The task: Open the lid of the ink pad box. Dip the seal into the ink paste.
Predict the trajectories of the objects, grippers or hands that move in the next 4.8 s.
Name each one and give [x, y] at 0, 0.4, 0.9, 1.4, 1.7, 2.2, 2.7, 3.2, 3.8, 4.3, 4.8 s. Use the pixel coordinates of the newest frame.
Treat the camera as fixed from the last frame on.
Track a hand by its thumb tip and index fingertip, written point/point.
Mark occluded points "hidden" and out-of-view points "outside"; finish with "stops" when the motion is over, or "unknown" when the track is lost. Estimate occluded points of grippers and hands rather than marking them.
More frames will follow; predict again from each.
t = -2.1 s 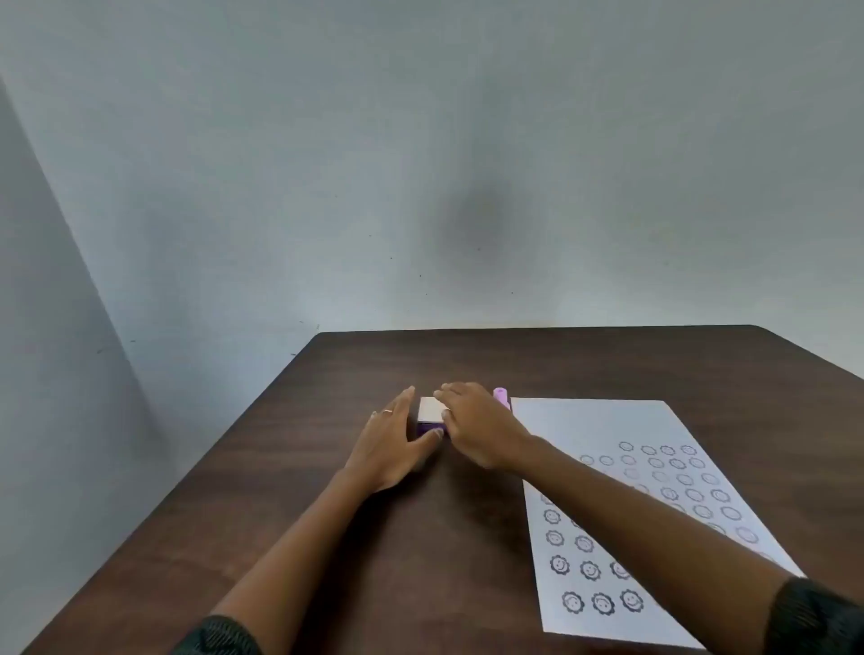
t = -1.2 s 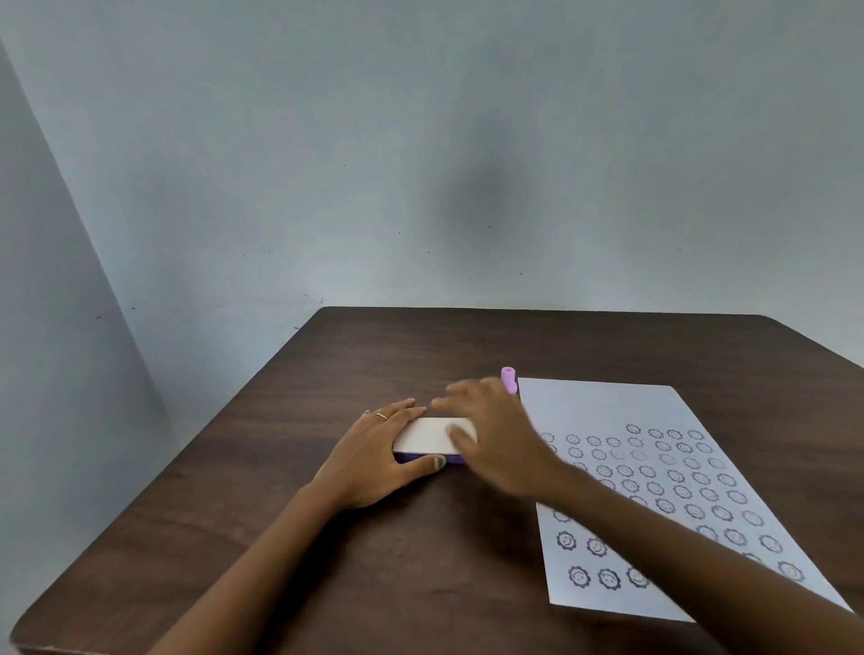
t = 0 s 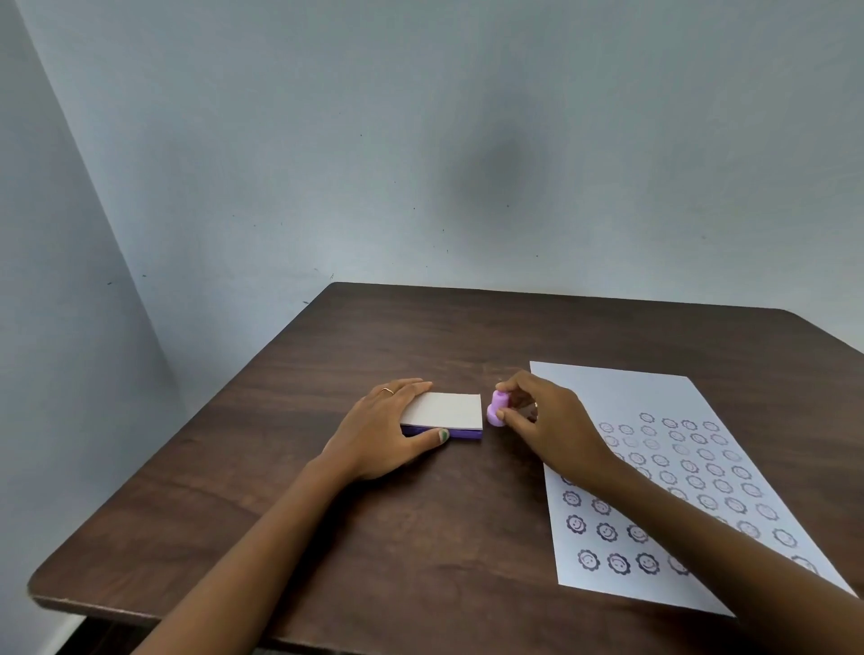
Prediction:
small pink stamp: [498, 406] [499, 406] [500, 405] [500, 405] [500, 405] [500, 405] [507, 416] [561, 365] [556, 368] [567, 365] [566, 369]
round stamp cap with yellow smiley: [495, 419] [497, 418] [498, 417] [498, 417] [498, 417] [498, 417] [501, 428] [552, 366] [543, 368] [532, 367] [528, 414]
left hand: [445, 429]/[431, 376] [446, 432]/[424, 365] [444, 431]/[404, 347] [446, 428]/[402, 346] [445, 427]/[407, 350] [444, 428]/[412, 355] [460, 403]/[450, 351] [553, 377]/[545, 353] [545, 377]/[538, 354] [538, 375]/[533, 356] [544, 410]/[542, 394]
right hand: [496, 405]/[494, 393] [450, 426]/[445, 391] [455, 360]/[455, 373] [460, 354]/[453, 355] [449, 352]/[453, 363] [480, 401]/[476, 379] [500, 417]/[503, 403] [571, 352]/[560, 351] [562, 367]/[553, 354] [571, 365]/[569, 344] [566, 364]/[571, 347]

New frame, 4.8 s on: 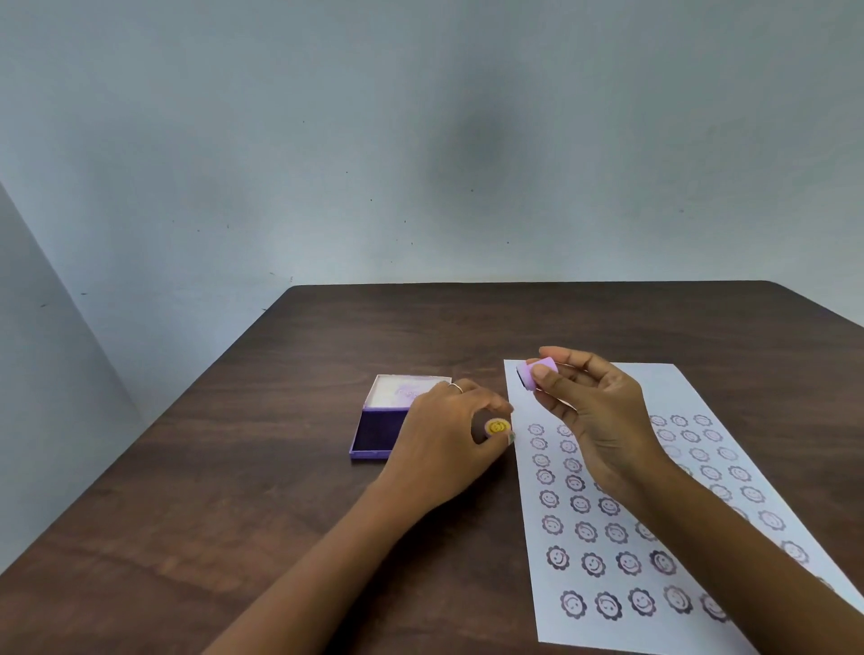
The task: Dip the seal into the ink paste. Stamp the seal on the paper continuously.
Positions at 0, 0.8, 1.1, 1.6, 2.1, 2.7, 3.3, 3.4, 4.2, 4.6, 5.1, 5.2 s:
small pink stamp: [537, 373] [457, 408] [375, 422] [367, 430] [368, 427] [368, 428] [370, 428] [382, 408] [632, 338] [659, 343] [603, 415] [597, 431]
white paper sheet with smiley prints: [641, 486] [641, 486] [641, 486] [641, 486] [641, 486] [641, 486] [641, 486] [641, 486] [641, 486] [645, 484] [645, 530] [645, 540]
left hand: [516, 420]/[513, 401] [358, 458]/[368, 394] [365, 454]/[369, 393] [364, 453]/[368, 393] [364, 454]/[367, 398] [363, 457]/[369, 397] [363, 455]/[368, 391] [363, 452]/[367, 387] [460, 391]/[452, 356] [663, 463]/[610, 374] [661, 524]/[578, 405] [648, 513]/[568, 397]
right hand: [535, 369]/[541, 347] [451, 410]/[452, 378] [371, 426]/[358, 405] [364, 431]/[352, 412] [365, 437]/[353, 418] [362, 440]/[355, 415] [363, 434]/[358, 413] [377, 412]/[376, 390] [657, 343]/[638, 327] [685, 344]/[670, 330] [612, 418]/[601, 392] [601, 434]/[588, 407]

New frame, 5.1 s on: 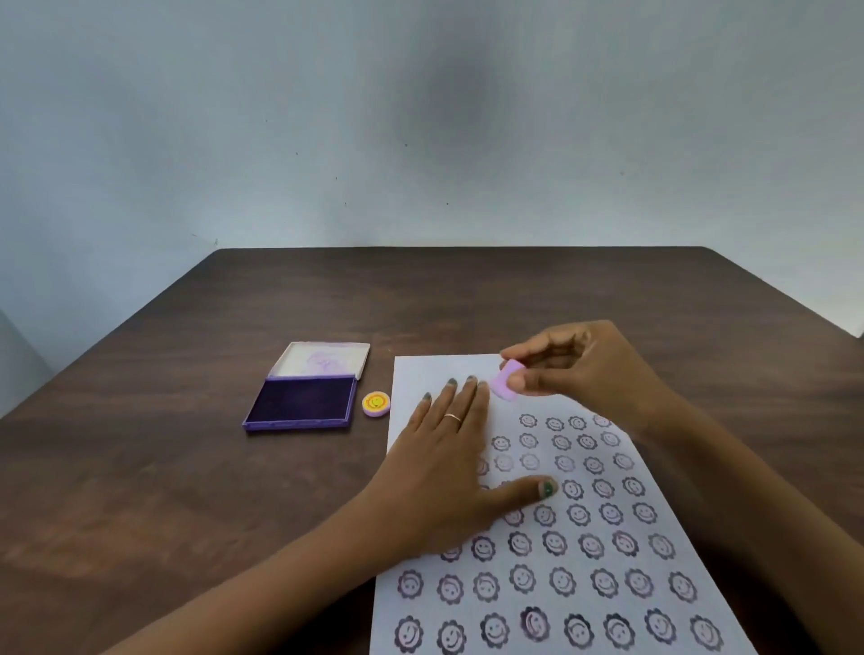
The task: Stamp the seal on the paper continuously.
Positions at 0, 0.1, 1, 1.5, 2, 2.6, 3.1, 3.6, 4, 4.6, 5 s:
small pink stamp: [508, 380] [501, 396] [500, 411] [501, 413] [500, 415] [499, 414] [499, 414] [498, 414] [518, 370] [514, 371] [522, 352]
left hand: [546, 487]/[486, 371] [534, 477]/[478, 363] [509, 480]/[465, 372] [507, 481]/[464, 372] [508, 482]/[466, 373] [509, 481]/[464, 372] [509, 483]/[466, 372] [509, 483]/[464, 373] [510, 483]/[465, 373] [516, 472]/[478, 368] [399, 407]/[387, 372]
right hand: [511, 383]/[504, 356] [501, 399]/[491, 372] [497, 419]/[481, 389] [496, 419]/[481, 391] [493, 422]/[483, 400] [494, 423]/[484, 400] [493, 424]/[485, 401] [495, 426]/[485, 401] [511, 378]/[517, 350] [504, 376]/[509, 348] [510, 356]/[522, 333]

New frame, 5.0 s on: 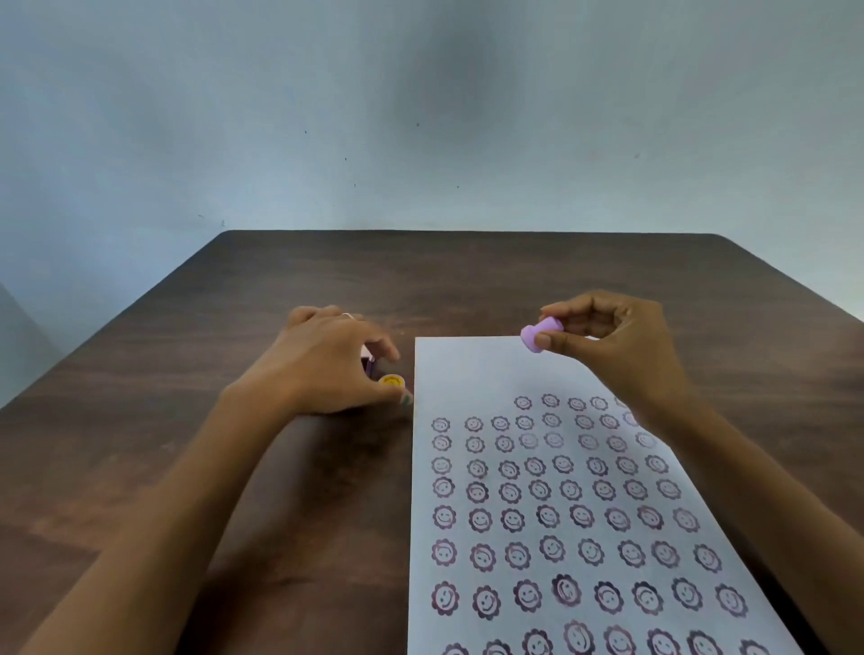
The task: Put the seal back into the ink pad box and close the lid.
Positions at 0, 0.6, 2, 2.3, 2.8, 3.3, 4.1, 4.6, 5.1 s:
purple ink pad box with white lid: [367, 361] [367, 361] [367, 361] [367, 361] [367, 361] [367, 361] [324, 373] [317, 370] [304, 387]
small pink stamp: [541, 334] [534, 335] [535, 324] [555, 312] [503, 340] [410, 351] [395, 350] stops
round stamp cap with yellow smiley: [391, 384] [433, 357] [517, 328] [538, 317] [497, 347] [419, 361] [423, 363] [423, 363] hidden
white paper sheet with smiley prints: [559, 479] [559, 479] [559, 479] [586, 467] [559, 453] stops
left hand: [416, 388]/[403, 354] [448, 360]/[439, 348] [498, 444]/[484, 353] [509, 501]/[509, 374] [486, 394]/[473, 331] [343, 387]/[329, 310] [301, 405]/[281, 316] [304, 404]/[285, 315] [300, 408]/[299, 347]
right hand: [530, 338]/[542, 315] [526, 340]/[537, 315] [537, 329]/[542, 303] [552, 318]/[563, 291] [495, 341]/[506, 322] [408, 342]/[410, 324] [347, 319]/[344, 322] [329, 301]/[327, 305] [315, 368]/[305, 366]

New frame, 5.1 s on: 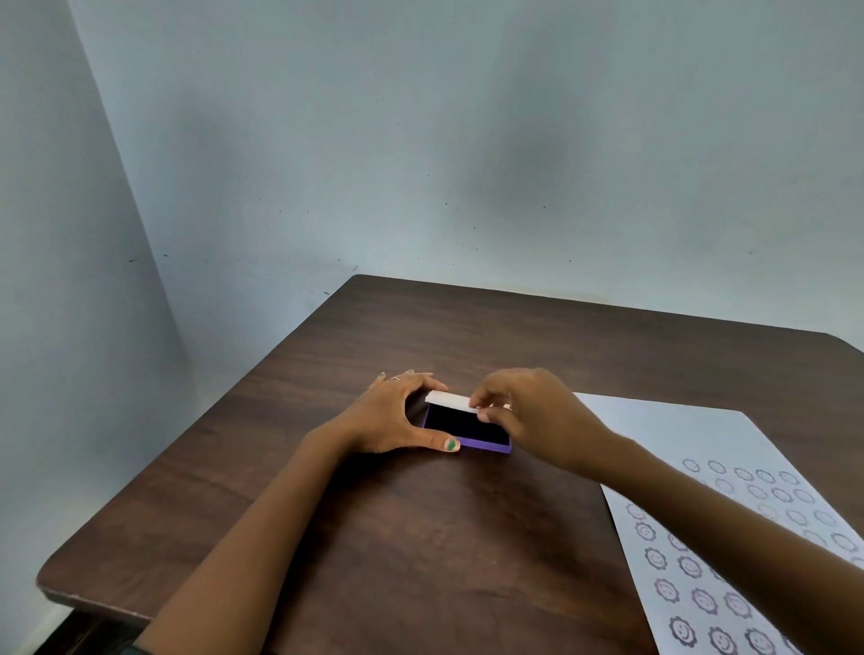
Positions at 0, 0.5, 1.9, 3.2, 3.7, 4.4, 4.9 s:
purple ink pad box with white lid: [464, 423] [460, 420] [495, 424] [500, 391] [506, 388] stops
small pink stamp: [560, 404] [560, 404] hidden [561, 406] [551, 383] stops
round stamp cap with yellow smiley: hidden hidden hidden [557, 418] [546, 393] stops
left hand: [457, 441]/[448, 387] [458, 441]/[449, 391] [478, 426]/[498, 385] [492, 397]/[506, 361] [492, 396]/[507, 360] [496, 394]/[510, 358] [511, 382]/[509, 342]
right hand: [480, 408]/[468, 405] [477, 428]/[469, 417] [524, 425]/[512, 419] [560, 396]/[565, 374] [544, 383]/[547, 366] [540, 379]/[541, 360] [556, 349]/[554, 343]

